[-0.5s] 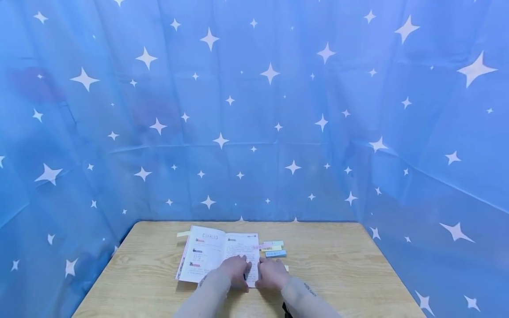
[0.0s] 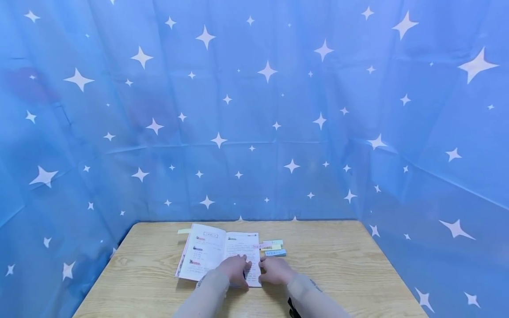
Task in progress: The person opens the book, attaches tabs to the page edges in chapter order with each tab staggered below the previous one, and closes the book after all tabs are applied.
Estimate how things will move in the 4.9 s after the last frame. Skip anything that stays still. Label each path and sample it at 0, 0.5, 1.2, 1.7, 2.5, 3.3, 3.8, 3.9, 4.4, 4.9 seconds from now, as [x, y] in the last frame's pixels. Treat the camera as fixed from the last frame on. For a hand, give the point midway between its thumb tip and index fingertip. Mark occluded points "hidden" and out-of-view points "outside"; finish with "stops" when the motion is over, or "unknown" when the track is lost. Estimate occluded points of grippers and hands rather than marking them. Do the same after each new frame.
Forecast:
left hand: [257, 277] [256, 273] [257, 271] [257, 270] [257, 263] [259, 266] [258, 269] [258, 269] [259, 262] [265, 248]
right hand: [266, 278] [269, 280] [270, 283] [270, 282] [268, 274] [265, 285] [264, 287] [264, 287] [257, 288] [259, 289]

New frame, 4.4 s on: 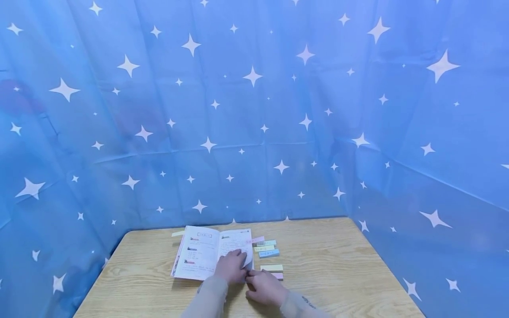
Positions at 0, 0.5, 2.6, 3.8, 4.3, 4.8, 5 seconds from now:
open paperback textbook: [217, 255] [217, 255] [216, 255] [216, 256] [215, 258] [216, 264] [216, 266]
left hand: [253, 262] [258, 248] unknown
right hand: [251, 288] [253, 289] [256, 292] [252, 288] [253, 290] [240, 292] [235, 288]

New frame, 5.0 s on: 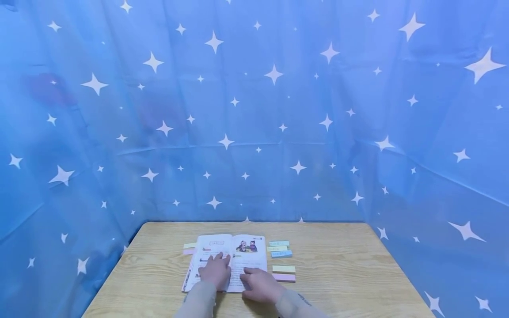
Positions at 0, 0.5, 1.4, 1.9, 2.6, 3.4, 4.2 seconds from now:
right hand: [247, 286] [244, 284] [233, 266] [235, 259] [235, 251] [236, 244] [235, 253]

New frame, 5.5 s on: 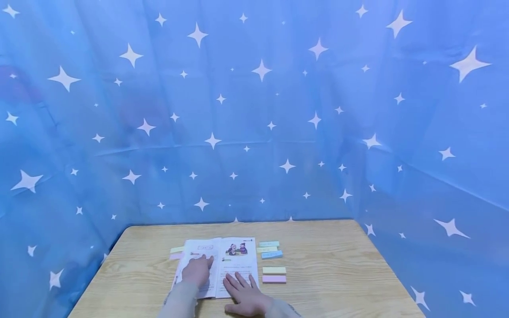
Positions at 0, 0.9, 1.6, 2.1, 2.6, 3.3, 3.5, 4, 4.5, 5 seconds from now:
left hand: [215, 262] [230, 256] [267, 250] [267, 249] [264, 243] [266, 244] [267, 244] [266, 243] stops
right hand: [228, 294] [244, 302] [248, 305] [248, 302] [248, 304] [249, 306] [249, 305] [248, 305] stops

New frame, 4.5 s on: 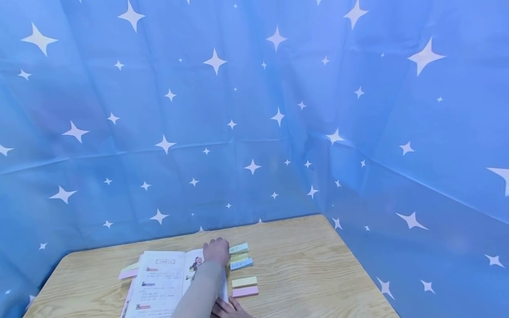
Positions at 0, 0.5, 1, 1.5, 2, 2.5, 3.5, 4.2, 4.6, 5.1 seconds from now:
green sticky tab pad: [238, 248] [235, 245] [227, 250] [225, 257] [224, 259] [224, 263] [223, 263] [247, 292] [249, 307] [248, 307]
single green sticky tab: hidden hidden hidden hidden hidden [224, 260] [229, 254] [243, 248] [240, 253] [236, 259]
left hand: [233, 254] [230, 253] [225, 257] [222, 263] [222, 264] [221, 267] [219, 267] [242, 294] [241, 315] [239, 317]
right hand: outside outside outside [245, 259] [239, 254] [236, 257] [247, 248] [260, 244] [257, 248] [252, 255]

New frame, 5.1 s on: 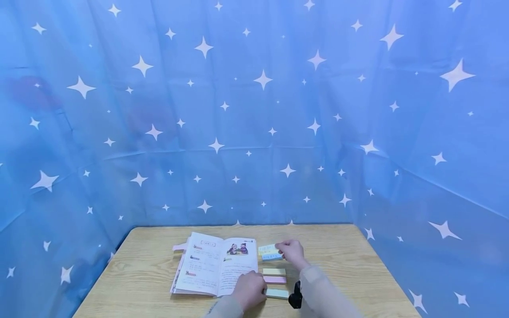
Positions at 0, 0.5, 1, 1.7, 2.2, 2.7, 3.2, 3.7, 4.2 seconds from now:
single green sticky tab: [268, 249] [264, 255] [262, 258] stops
left hand: [269, 299] [267, 287] [255, 270] [260, 266] [260, 267] [261, 267] [262, 267] [259, 266] [257, 266]
right hand: [283, 247] [279, 254] [276, 258] [273, 257] [274, 259] [275, 259] [277, 257] [273, 270] [263, 307]

